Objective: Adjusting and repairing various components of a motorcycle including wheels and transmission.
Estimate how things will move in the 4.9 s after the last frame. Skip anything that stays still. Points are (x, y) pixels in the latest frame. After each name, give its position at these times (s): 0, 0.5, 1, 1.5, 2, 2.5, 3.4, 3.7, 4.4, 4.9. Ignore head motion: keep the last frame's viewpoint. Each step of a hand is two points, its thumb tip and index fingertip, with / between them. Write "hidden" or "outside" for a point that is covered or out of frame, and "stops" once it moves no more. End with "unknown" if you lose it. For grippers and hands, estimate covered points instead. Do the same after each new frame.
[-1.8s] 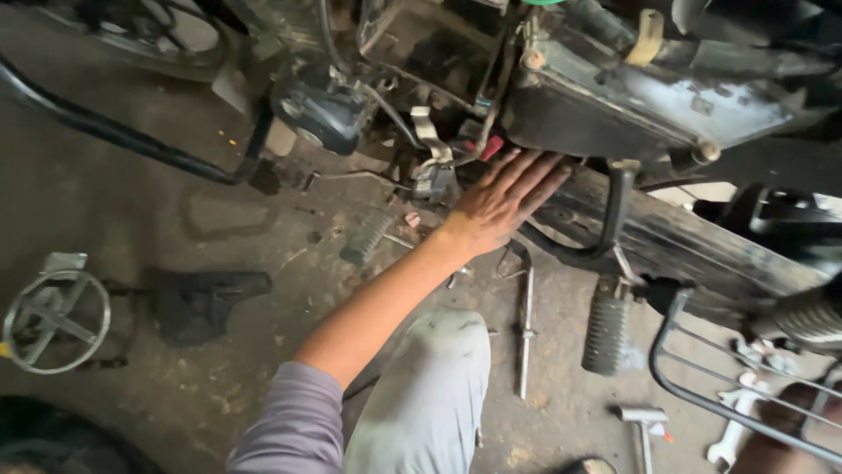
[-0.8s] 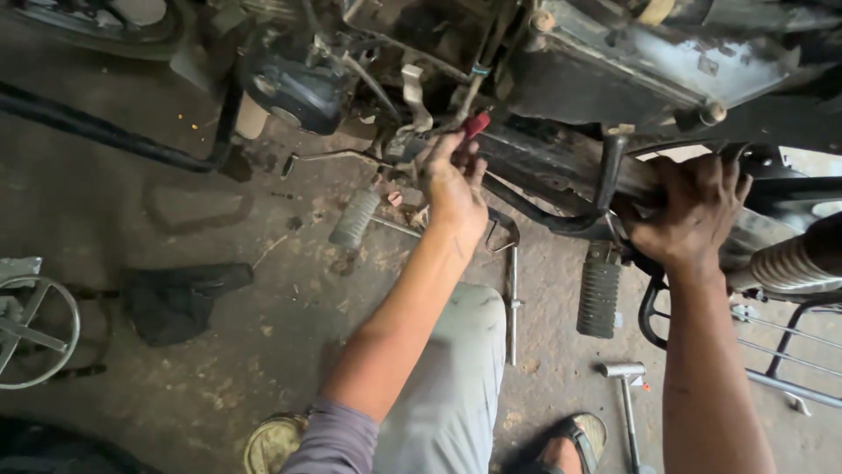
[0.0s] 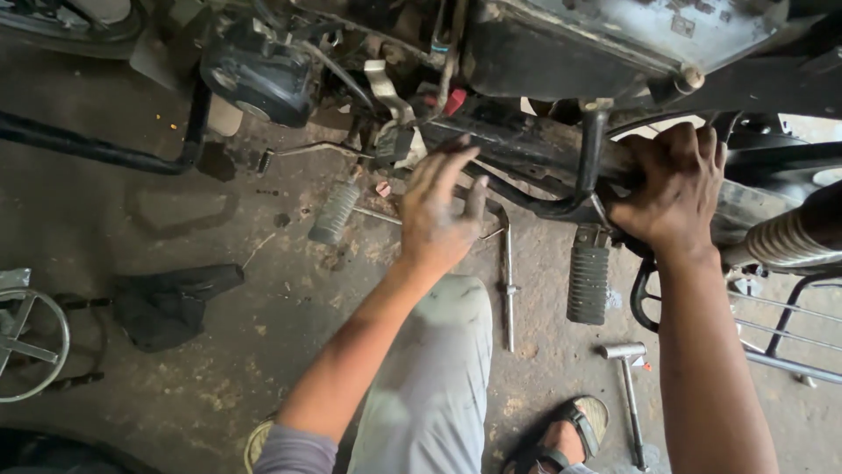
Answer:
dusty black chain cover: (625, 169) (622, 168) (626, 183) (632, 176) (625, 180) (618, 183) (608, 174) (615, 176) (643, 200) (640, 188)
left hand: (479, 179)/(467, 148) (542, 168)/(527, 124) (526, 170)/(540, 133) (515, 167)/(532, 150) (519, 189)/(531, 171) (504, 181)/(513, 177) (486, 188)/(502, 157) (473, 189)/(502, 157) (499, 176)/(535, 140) (505, 166)/(538, 128)
right hand: (614, 199)/(628, 152) (609, 196)/(631, 156) (613, 197)/(636, 152) (608, 203)/(635, 170) (613, 205)/(634, 153) (610, 195)/(634, 150) (606, 194)/(622, 142) (607, 207)/(620, 157) (538, 327)/(532, 312) (522, 230)/(532, 216)

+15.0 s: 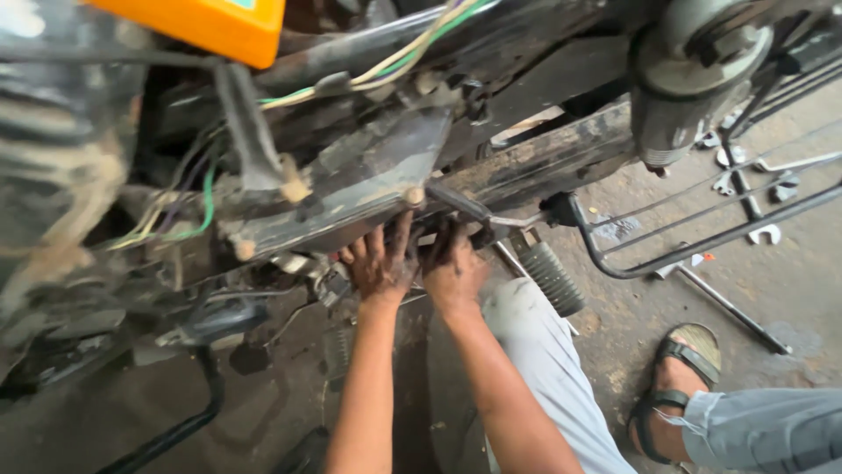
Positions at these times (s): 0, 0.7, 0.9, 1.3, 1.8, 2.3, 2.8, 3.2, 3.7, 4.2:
dusty black chain cover: (529, 171) (505, 176) (503, 182) (505, 179) (503, 176) (491, 183) (559, 162) (549, 137) (547, 127) (597, 116)
left hand: (410, 238)/(407, 209) (410, 235)/(400, 212) (410, 235)/(399, 212) (423, 238)/(401, 213) (416, 236)/(400, 205) (415, 234)/(393, 212) (563, 174)/(542, 161) (536, 182)/(520, 166) (530, 179)/(509, 160) (573, 167)/(573, 121)
right hand: (438, 229)/(447, 220) (428, 241)/(448, 226) (434, 243)/(455, 221) (434, 243)/(457, 229) (445, 288)/(458, 253) (664, 301)/(666, 303) (675, 146)/(685, 145) (660, 146)/(671, 136) (666, 128)/(665, 137) (674, 132)/(667, 145)

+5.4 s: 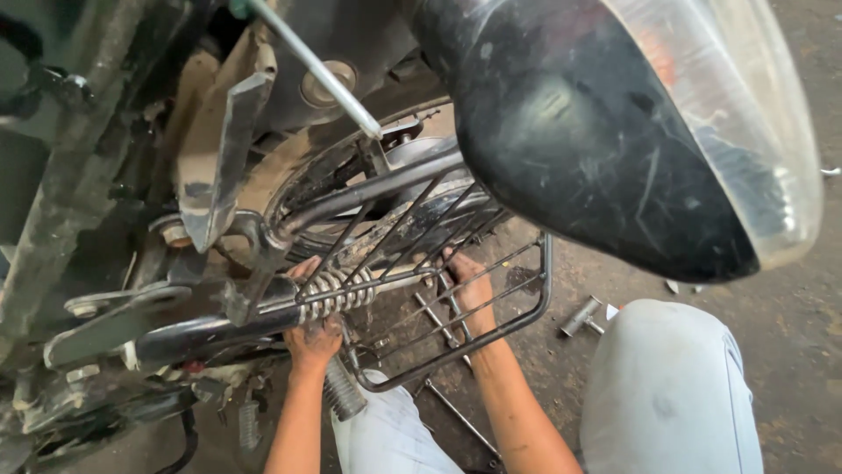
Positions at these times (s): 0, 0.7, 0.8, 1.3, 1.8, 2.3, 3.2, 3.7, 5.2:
dusty black chain cover: (368, 248) (334, 249) (338, 259) (346, 278) (347, 275) (364, 260) (352, 256) (361, 258) (306, 344)
left hand: (341, 302)/(317, 262) (307, 305)/(296, 284) (309, 310)/(295, 281) (320, 326)/(298, 292) (307, 326)/(290, 289) (331, 326)/(320, 310) (322, 326)/(301, 280) (327, 312)/(306, 278) (234, 409)/(214, 401)
right hand: (455, 250)/(442, 266) (593, 248)/(604, 240) (605, 237)/(615, 222) (500, 261)/(505, 253) (450, 270)/(447, 259) (451, 272)/(454, 264) (463, 277)/(470, 272) (448, 273)/(466, 282) (451, 344)/(448, 340)

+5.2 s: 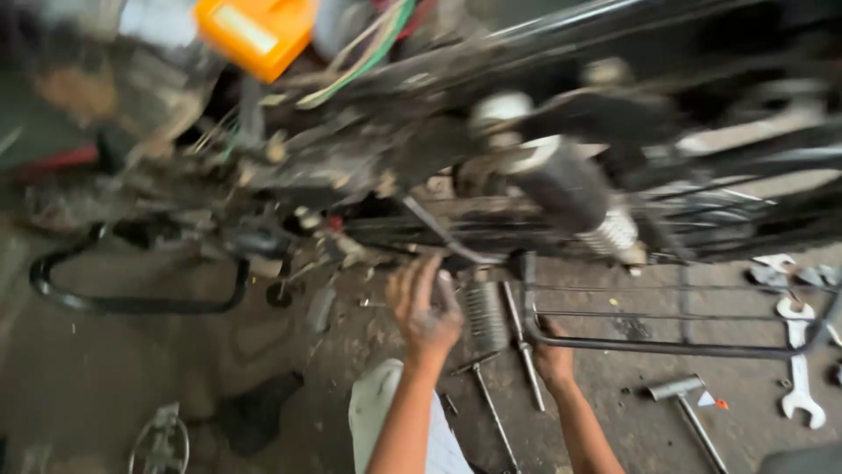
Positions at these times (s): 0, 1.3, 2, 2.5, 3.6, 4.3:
offset ring spanner: hidden (549, 286) (510, 284) (505, 318) (534, 297) hidden
left hand: (444, 269)/(437, 252) (411, 273)/(398, 270) (420, 291)/(406, 276) (413, 284)/(404, 276) (415, 279)/(403, 276) (422, 280)/(407, 273)
right hand: (540, 332)/(536, 327) (545, 311)/(538, 301) (463, 315)/(467, 308) (454, 330)/(448, 322) (517, 312)/(516, 308) (435, 315)/(438, 302)

